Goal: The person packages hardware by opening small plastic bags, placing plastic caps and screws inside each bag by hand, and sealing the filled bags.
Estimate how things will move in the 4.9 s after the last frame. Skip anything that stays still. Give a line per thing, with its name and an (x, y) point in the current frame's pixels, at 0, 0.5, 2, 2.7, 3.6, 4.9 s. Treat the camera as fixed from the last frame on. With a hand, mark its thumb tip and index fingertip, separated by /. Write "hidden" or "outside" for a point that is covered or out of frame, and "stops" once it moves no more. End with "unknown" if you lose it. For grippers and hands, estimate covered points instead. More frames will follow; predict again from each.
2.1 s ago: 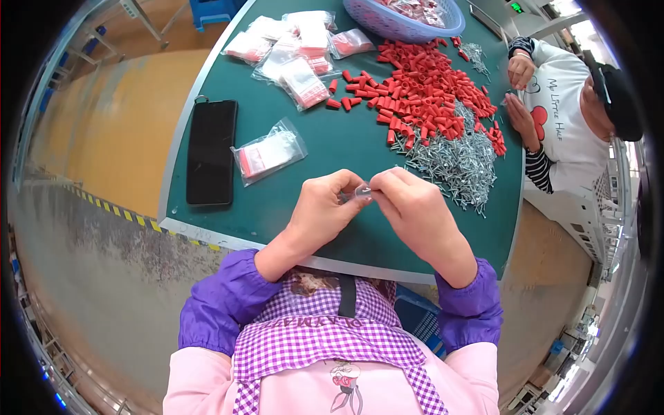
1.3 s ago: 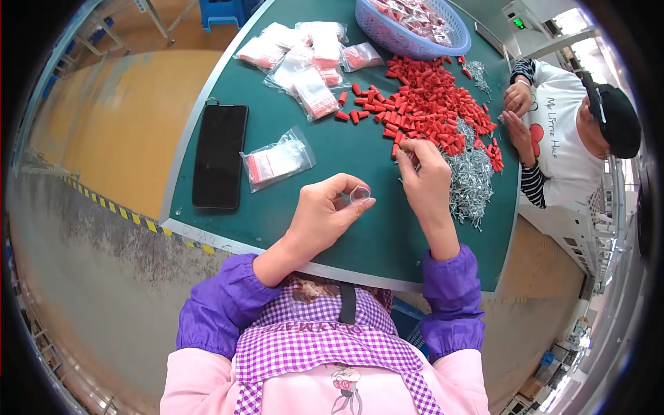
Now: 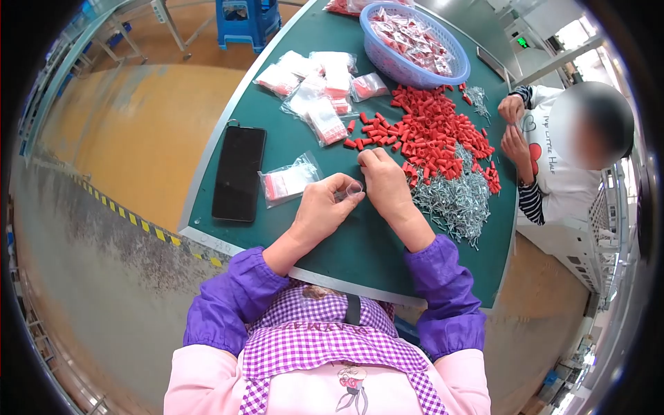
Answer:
small clear zip bag: (352, 191) (347, 186) (372, 199) (378, 206) (418, 125) hidden
red plastic cap: (365, 172) (348, 184) (372, 200) (381, 204) (417, 125) hidden
left hand: (361, 193)/(356, 187) (358, 187)/(352, 183) (369, 194)/(374, 191) (373, 200)/(371, 200) (352, 181)/(364, 178) (367, 204)/(371, 203)
right hand: (365, 168)/(364, 160) (360, 182)/(360, 171) (382, 197)/(384, 192) (391, 197)/(392, 199) (436, 123)/(433, 120) (371, 220)/(368, 219)

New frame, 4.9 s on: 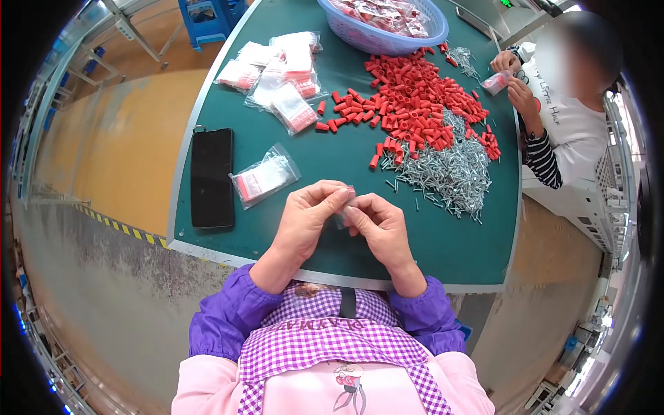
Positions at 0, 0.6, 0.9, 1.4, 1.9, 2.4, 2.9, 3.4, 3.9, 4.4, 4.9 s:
small clear zip bag: (344, 205) (346, 201) (336, 206) (340, 201) (354, 203) (352, 200) (336, 191) (330, 182) (337, 184) (337, 192) (340, 190)
pair of red plastic caps: hidden hidden hidden hidden hidden hidden hidden (334, 169) (341, 177) (336, 188) (341, 188)
red plastic cap: (322, 127) (322, 127) (322, 127) (322, 127) (322, 127) (322, 127) (320, 127) (316, 146) stops
small silver screws: hidden hidden hidden (394, 188) (366, 196) hidden hidden hidden hidden hidden hidden
left hand: (342, 192)/(347, 190) (349, 201)/(350, 199) (343, 204)/(339, 203) (344, 199)/(346, 199) (360, 207)/(358, 203) (354, 206)/(349, 199) (341, 199)/(341, 184) (336, 187)/(336, 176) (344, 189)/(342, 178) (343, 192)/(346, 176) (341, 193)/(341, 185)
right hand: (350, 208)/(347, 208) (392, 192)/(403, 183) (389, 188)/(396, 184) (397, 191)/(402, 186) (369, 201)/(370, 193) (369, 193)/(370, 186) (335, 127)/(328, 117) (336, 167)/(338, 156) (348, 180)/(350, 170) (344, 189)/(346, 182) (363, 176)/(361, 166)

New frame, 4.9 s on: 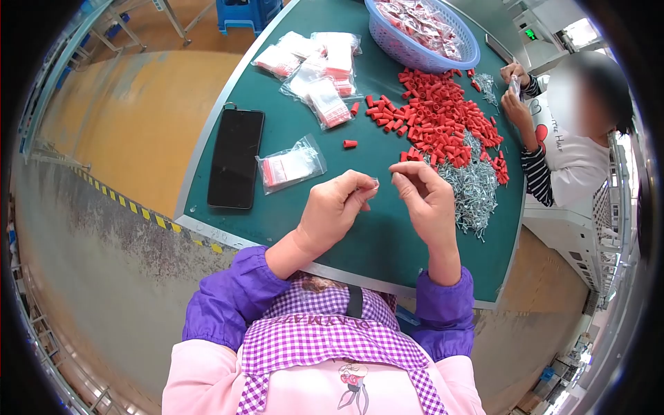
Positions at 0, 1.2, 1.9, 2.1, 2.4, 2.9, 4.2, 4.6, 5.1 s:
clear pack of zip bags: (292, 166) (292, 166) (293, 162) (292, 165) (296, 168) (325, 168) (363, 189) (371, 197) (375, 188)
left hand: (371, 191)/(372, 184) (374, 191)/(374, 186) (294, 182)/(293, 136) (295, 181)/(295, 140) (302, 186)/(302, 146) (291, 151)/(314, 147) (341, 182)/(352, 159) (356, 188)/(362, 165) (370, 206)/(364, 154)
right hand: (394, 179)/(392, 170) (384, 184)/(383, 187) (325, 157)/(326, 154) (316, 161)/(321, 159) (319, 172)/(322, 170) (351, 180)/(356, 170) (388, 208)/(382, 189) (386, 211)/(384, 190) (393, 209)/(391, 188)

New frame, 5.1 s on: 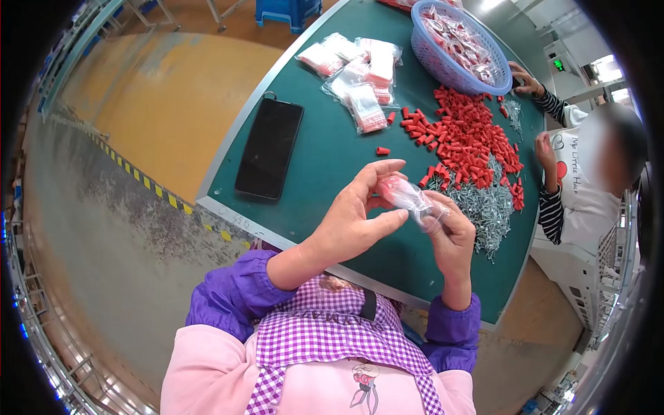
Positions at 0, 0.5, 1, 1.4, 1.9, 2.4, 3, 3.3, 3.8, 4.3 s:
clear pack of zip bags: (408, 197) (407, 204) (402, 202) (400, 203) (400, 197) (366, 168) (343, 146) stops
stack of small red-striped zip bags: hidden hidden hidden hidden hidden (418, 185) (411, 177) (385, 195) (379, 203) (384, 210)
left hand: (403, 213)/(403, 163) (391, 207)/(402, 169) (392, 200)/(402, 173) (394, 203)/(404, 178) (389, 191)/(394, 178) (363, 169)/(359, 161) (392, 197)/(375, 138) (408, 186)/(390, 140) (392, 173)/(400, 172) (380, 171)/(395, 179)
right hand: (420, 220)/(421, 199) (415, 225)/(418, 202) (407, 222)/(413, 202) (410, 216)/(410, 199) (425, 211)/(425, 199) (432, 190)/(424, 184) (427, 184)/(420, 179) (399, 204)/(391, 198) (392, 206)/(387, 203) (404, 200)/(403, 198)

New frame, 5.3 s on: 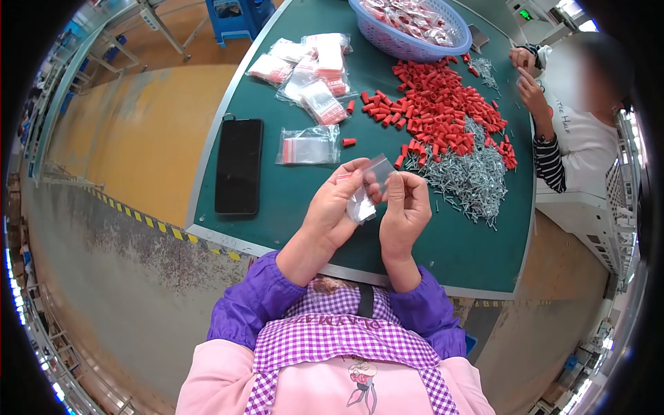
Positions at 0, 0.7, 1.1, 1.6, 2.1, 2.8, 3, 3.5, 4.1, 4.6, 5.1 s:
small clear zip bag: (379, 173) (377, 185) (376, 196) (383, 207) (387, 211) (381, 208) (383, 211) (377, 205) stops
small silver screws: hidden hidden hidden hidden hidden hidden hidden hidden hidden (406, 176) (398, 191)
left hand: (357, 162)/(366, 160) (370, 176)/(381, 170) (373, 178)/(381, 182) (376, 187)/(382, 188) (377, 192)/(384, 192) (374, 189)/(377, 188) (380, 191)/(383, 190) (375, 193)/(382, 192) (378, 198)/(379, 200) (377, 203)/(375, 199) (386, 204)/(379, 201)
right hand: (394, 176)/(393, 178) (386, 182)/(388, 190) (384, 194)/(385, 199) (394, 203)/(394, 205) (430, 179)/(429, 167) (409, 179)/(414, 176) (392, 196)/(396, 185) (381, 206)/(376, 208) (407, 183)/(413, 176) (410, 180)/(415, 176) (395, 195)/(396, 192)

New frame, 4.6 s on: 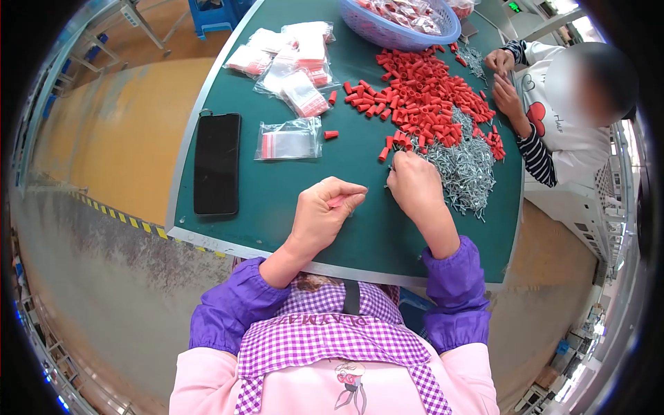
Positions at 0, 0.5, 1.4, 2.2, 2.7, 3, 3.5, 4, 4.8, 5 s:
stack of small red-striped zip bags: (335, 202) (342, 197) (337, 199) (330, 196) (331, 188) (320, 179) (319, 181) (320, 182) (328, 186) hidden
small clear zip bag: (358, 197) (360, 196) (355, 199) (349, 193) (350, 185) (338, 173) (337, 175) (337, 177) (342, 178) (334, 186)
red plastic cap: (384, 154) (384, 154) (384, 154) (384, 154) (384, 154) (384, 154) (358, 190) (359, 177) hidden hidden
red plastic cap: (389, 142) (389, 142) (389, 142) (381, 151) (376, 157) hidden hidden hidden hidden hidden
small silver screws: (391, 169) (384, 185) (363, 197) hidden hidden hidden hidden hidden hidden hidden
left hand: (361, 198)/(360, 194) (371, 199)/(364, 196) (362, 203)/(357, 195) (361, 195)/(353, 189) (360, 189)/(351, 182) (349, 177)/(343, 171) (346, 177)/(339, 169) (348, 178)/(341, 170) (354, 185)/(350, 172) (354, 185)/(349, 172)
right hand: (395, 172)/(401, 169) (380, 190)/(382, 187) (366, 204)/(367, 193) (378, 151)/(386, 137) (374, 164)/(377, 157) (374, 187)/(376, 173) (363, 195)/(363, 187) (361, 182)/(367, 173) (345, 184)/(353, 176) (344, 187)/(348, 169)

